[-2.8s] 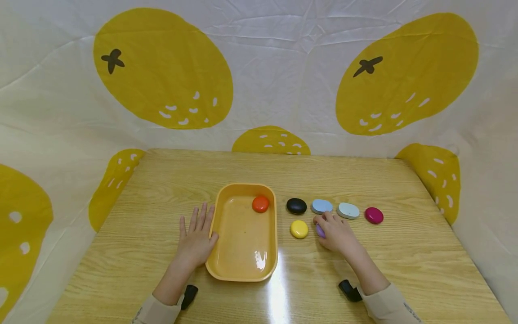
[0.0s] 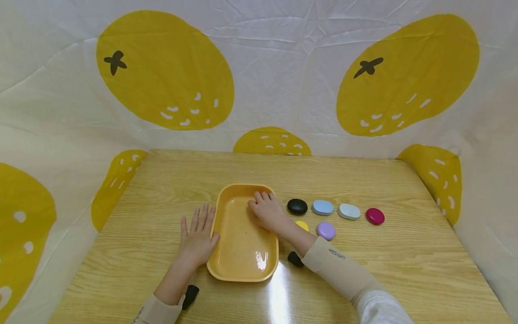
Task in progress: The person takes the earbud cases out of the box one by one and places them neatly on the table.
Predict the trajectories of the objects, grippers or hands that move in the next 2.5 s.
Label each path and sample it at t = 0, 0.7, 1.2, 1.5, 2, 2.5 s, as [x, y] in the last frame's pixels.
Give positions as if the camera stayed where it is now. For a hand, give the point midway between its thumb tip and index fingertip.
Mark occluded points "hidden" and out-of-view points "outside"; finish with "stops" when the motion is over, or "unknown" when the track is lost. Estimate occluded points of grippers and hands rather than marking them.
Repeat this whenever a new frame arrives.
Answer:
round red-orange earbud case: hidden [298, 202] [345, 219] [351, 229] [351, 233] [351, 234]
right hand: [252, 210] [291, 205] [338, 221] [347, 231] [347, 236] [346, 235]

